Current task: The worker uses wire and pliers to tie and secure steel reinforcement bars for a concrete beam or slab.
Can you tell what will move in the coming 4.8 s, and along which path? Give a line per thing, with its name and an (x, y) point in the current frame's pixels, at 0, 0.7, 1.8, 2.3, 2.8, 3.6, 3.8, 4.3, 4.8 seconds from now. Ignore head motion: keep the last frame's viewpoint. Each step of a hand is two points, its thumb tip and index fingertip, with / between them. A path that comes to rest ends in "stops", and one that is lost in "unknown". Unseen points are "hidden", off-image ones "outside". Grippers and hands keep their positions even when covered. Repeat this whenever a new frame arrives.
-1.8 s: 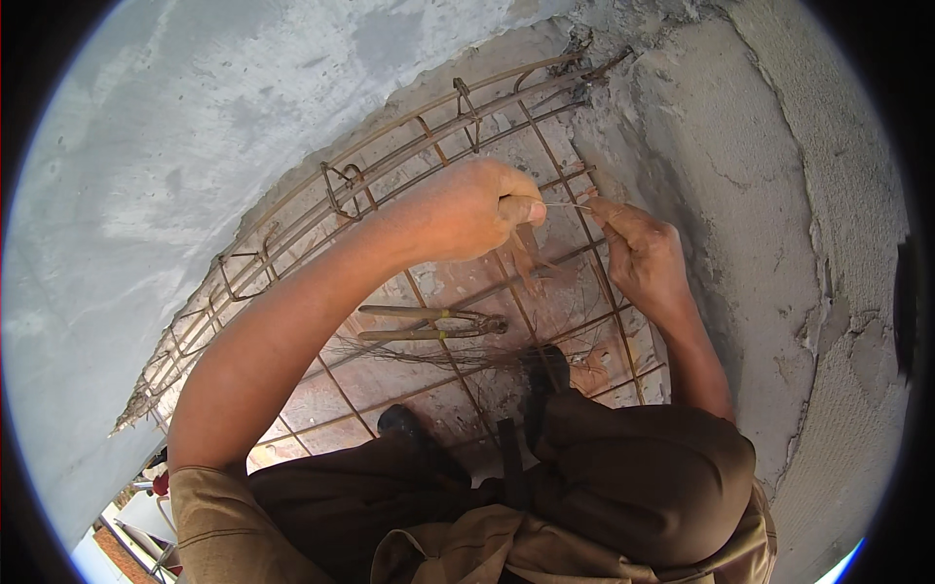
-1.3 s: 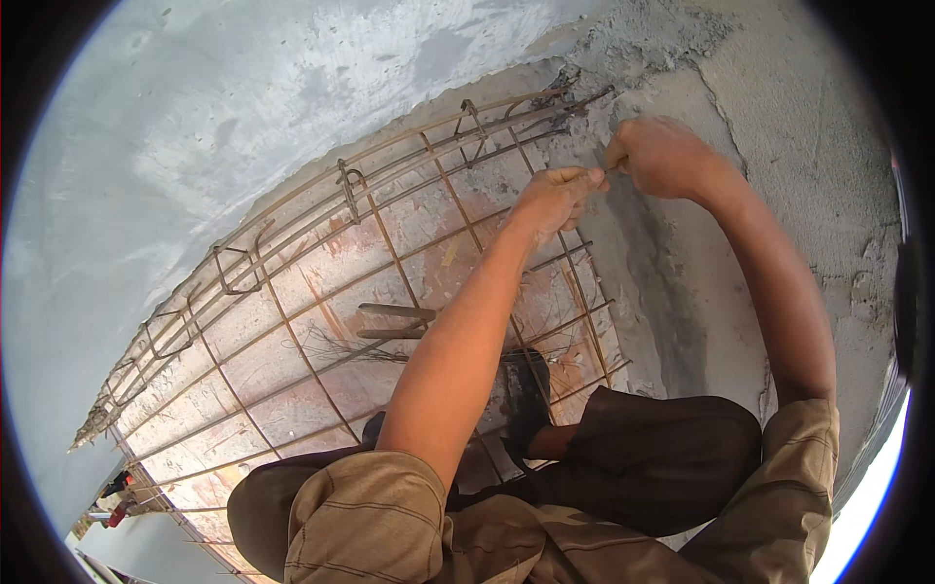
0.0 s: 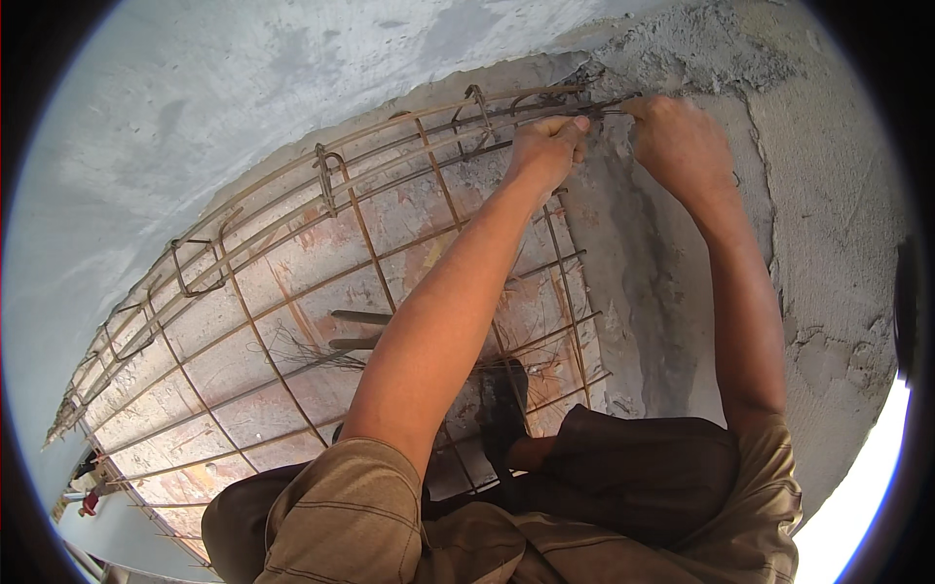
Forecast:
short piece of thin tie wire: (605, 109) (601, 97) (590, 116) (589, 118) (582, 115) stops
left hand: (587, 124)/(586, 137) (566, 118)/(562, 110) (581, 120)/(581, 118) (578, 118)/(589, 131) (569, 124)/(579, 130) (569, 112)/(580, 114) (569, 122)/(580, 126) (569, 121)/(580, 123) (569, 114)/(572, 113)
right hand: (654, 123)/(637, 110) (633, 120)/(632, 123) (608, 147)/(602, 123) (607, 125)/(604, 117) (596, 130)/(595, 126) (595, 123)/(595, 117) (599, 116)/(600, 112) (597, 126)/(597, 122) (594, 115)/(594, 116)

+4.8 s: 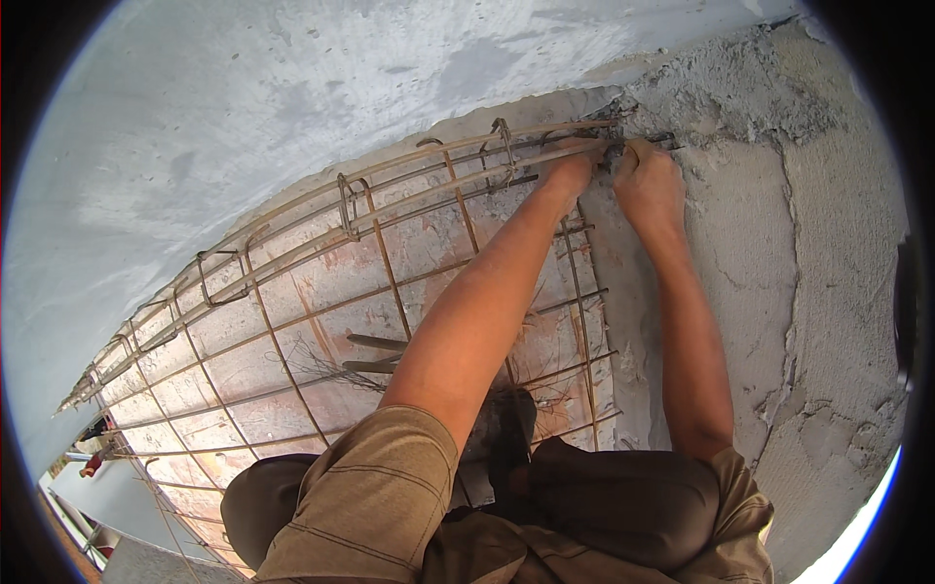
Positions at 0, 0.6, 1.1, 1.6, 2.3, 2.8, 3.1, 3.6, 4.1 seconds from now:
short piece of thin tie wire: (614, 146) (625, 141) (643, 198) (604, 244) (617, 247) (619, 245) (594, 220) (639, 180) (639, 127)
left hand: (603, 147)/(606, 145) (628, 142)/(649, 159) (624, 133)/(641, 136) (570, 110)/(586, 102) (622, 213)/(626, 211) (621, 232)/(619, 230) (589, 195)/(585, 195) (625, 181)/(623, 185) (598, 167)/(601, 166)
right hand: (626, 152)/(626, 153) (651, 144)/(652, 145) (639, 236)/(641, 211) (624, 285)/(619, 266) (618, 258)/(610, 251) (623, 258)/(613, 254) (610, 263)/(608, 238) (674, 233)/(659, 201) (669, 179)/(661, 155)

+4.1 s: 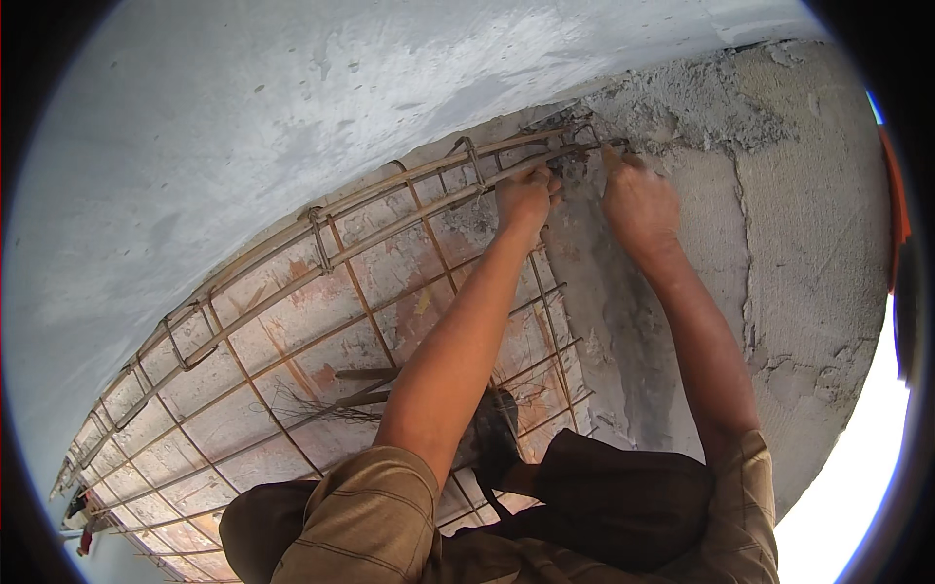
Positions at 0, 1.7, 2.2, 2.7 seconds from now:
short piece of thin tie wire: (590, 133) (583, 165) (577, 147) (570, 152)
left hand: (548, 171)/(550, 168) (569, 149)/(573, 156) (573, 144)/(572, 154) (561, 148)/(558, 161)
right hand: (621, 179)/(612, 157) (591, 183)/(581, 171) (533, 313)/(528, 304) (436, 372)/(430, 355)

